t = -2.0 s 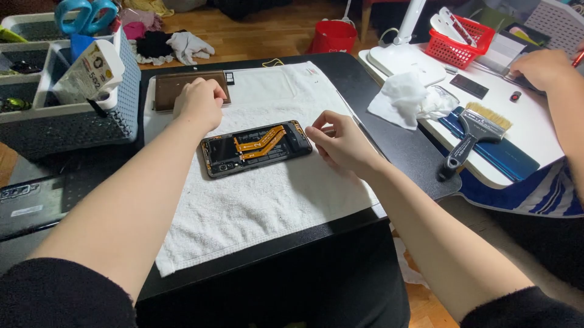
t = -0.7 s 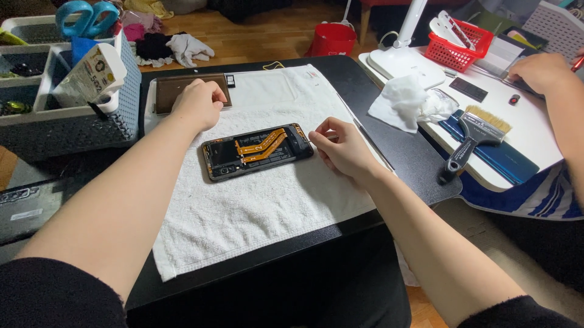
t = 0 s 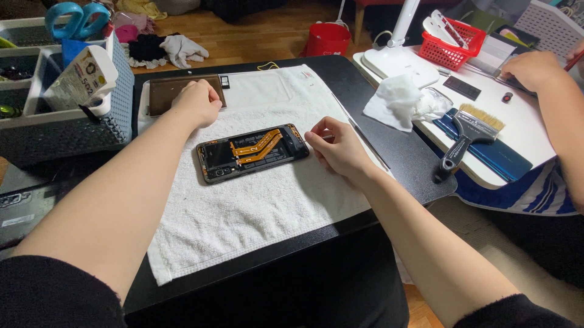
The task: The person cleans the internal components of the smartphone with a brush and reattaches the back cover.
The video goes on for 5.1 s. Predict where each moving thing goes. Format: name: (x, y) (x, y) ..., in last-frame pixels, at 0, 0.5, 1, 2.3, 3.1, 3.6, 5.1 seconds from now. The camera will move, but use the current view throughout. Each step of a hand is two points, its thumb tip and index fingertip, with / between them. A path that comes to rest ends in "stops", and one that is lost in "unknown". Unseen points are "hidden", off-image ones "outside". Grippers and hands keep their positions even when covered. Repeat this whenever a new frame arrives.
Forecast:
small metal screwdriver bit: (325, 136) (320, 117) (276, 102) (275, 98) (289, 101) (290, 111) (290, 120)
left hand: (219, 104)/(217, 103) (244, 108)/(243, 93) (266, 103)/(256, 98) (270, 95)/(263, 88) (260, 103)/(255, 99) (214, 116)/(220, 127) (217, 119)/(219, 133)
right hand: (306, 138)/(307, 140) (310, 108)/(308, 115) (287, 89)/(278, 101) (281, 81)/(276, 96) (286, 82)/(288, 96) (281, 114)/(287, 116) (279, 100)/(298, 122)

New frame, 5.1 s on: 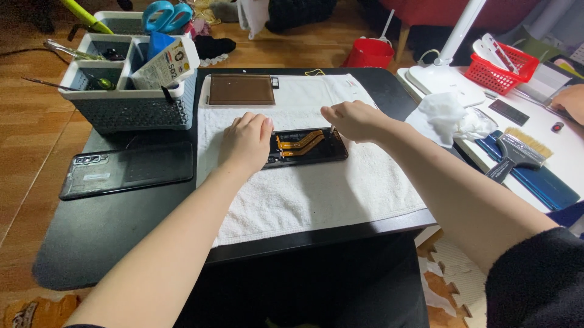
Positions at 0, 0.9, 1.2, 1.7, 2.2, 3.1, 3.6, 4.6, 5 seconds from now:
left hand: (270, 120)/(268, 133) (270, 120)/(268, 133) (270, 120)/(268, 133) (271, 120)/(269, 133) (271, 120)/(269, 132) (269, 126)/(270, 131) (267, 106)/(268, 101) (268, 103)/(269, 102) (270, 96)/(269, 100)
right hand: (327, 109)/(343, 131) (322, 131)/(339, 133) (335, 130)/(328, 121) (323, 127)/(336, 132) (328, 131)/(335, 130) (333, 129)/(347, 140) (326, 147)/(325, 165) (328, 145)/(326, 163) (327, 145)/(333, 169)

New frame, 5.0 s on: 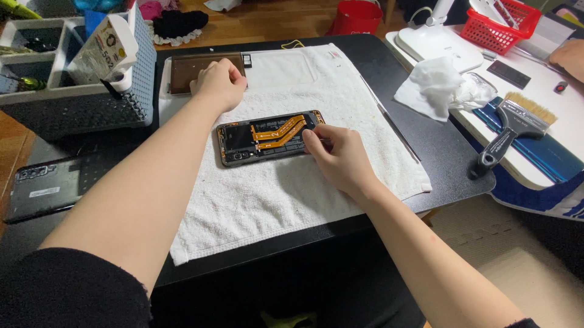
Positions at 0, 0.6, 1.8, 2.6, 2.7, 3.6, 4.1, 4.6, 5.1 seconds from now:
small metal screwdriver bit: hidden (328, 130) (233, 109) (231, 111) (230, 111) (226, 104) (258, 110) (282, 119) (328, 106)
left hand: (240, 78)/(240, 83) (212, 59)/(212, 62) (209, 112)/(199, 108) (209, 111)/(201, 109) (210, 111)/(202, 109) (201, 111)/(189, 105) (125, 95)/(172, 96) (108, 104)/(170, 103) (134, 98)/(189, 108)
right hand: (304, 133)/(314, 158) (311, 132)/(317, 133) (242, 94)/(229, 103) (234, 99)/(228, 114) (234, 98)/(229, 113) (221, 91)/(214, 107) (252, 92)/(252, 102) (275, 103)/(273, 111) (326, 90)/(320, 99)

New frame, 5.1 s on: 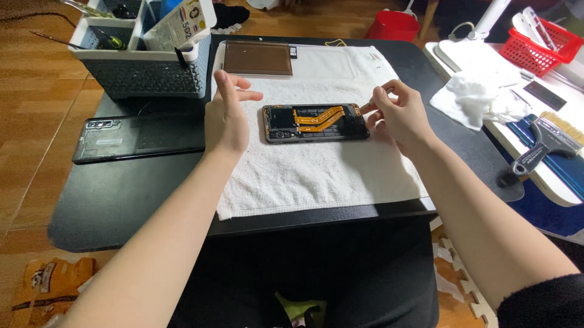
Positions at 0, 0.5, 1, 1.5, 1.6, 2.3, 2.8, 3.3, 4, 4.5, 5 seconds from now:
small metal screwdriver bit: (374, 106) (376, 110) (376, 108) (394, 102) (394, 103) (382, 111) (363, 109) stops
left hand: (215, 73)/(250, 91) (225, 76)/(261, 102) (244, 82)/(269, 119) (252, 89)/(274, 121) (259, 91)/(279, 123) (257, 91)/(279, 119) (217, 75)/(260, 100) (220, 75)/(259, 102) (227, 76)/(263, 105) stops
right hand: (375, 90)/(368, 99) (378, 97)/(370, 103) (376, 97)/(368, 104) (399, 89)/(390, 95) (397, 90)/(389, 97) (387, 95)/(378, 103) (360, 115)/(356, 121) (356, 117)/(354, 123) stops

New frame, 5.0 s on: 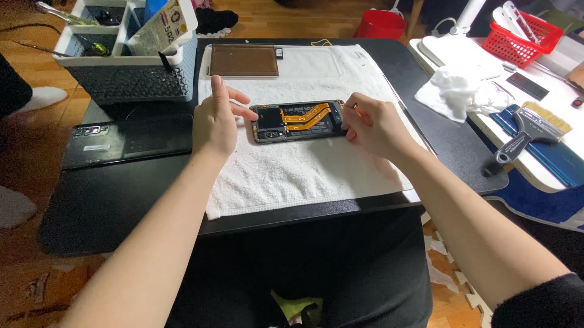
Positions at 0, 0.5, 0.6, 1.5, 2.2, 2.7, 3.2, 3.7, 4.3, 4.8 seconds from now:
right hand: (341, 113)/(341, 121) (344, 116)/(341, 121) (344, 115)/(341, 121) (344, 114)/(340, 119) (343, 107)/(355, 123) (347, 119)/(347, 122) (341, 112)/(354, 125) (342, 124)/(348, 122) (341, 122)/(352, 120) (340, 118)/(353, 125)

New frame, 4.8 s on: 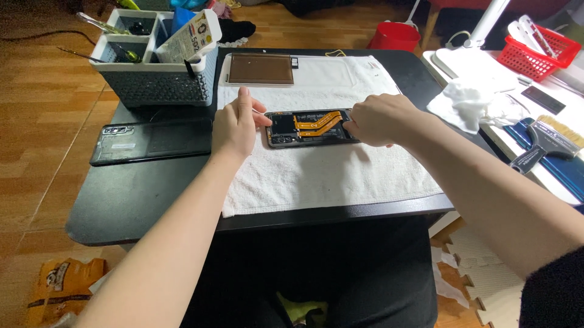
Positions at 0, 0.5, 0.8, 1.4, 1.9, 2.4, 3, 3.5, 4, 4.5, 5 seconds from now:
left hand: (242, 88)/(265, 116) (241, 89)/(265, 116) (244, 91)/(265, 117) (245, 91)/(265, 117) (246, 92)/(266, 115) (247, 92)/(267, 115) (250, 95)/(266, 115) (250, 96)/(266, 115) (250, 96)/(266, 116) (308, 146)/(279, 106) (304, 153)/(284, 112)
right hand: (353, 125)/(366, 132) (349, 127)/(363, 131) (356, 124)/(369, 138) (351, 130)/(367, 137) (356, 129)/(360, 129) (348, 124)/(362, 126) (338, 127)/(357, 124) (347, 128)/(363, 134) (349, 130)/(362, 133) (396, 115)/(396, 118) (409, 125)/(416, 111)

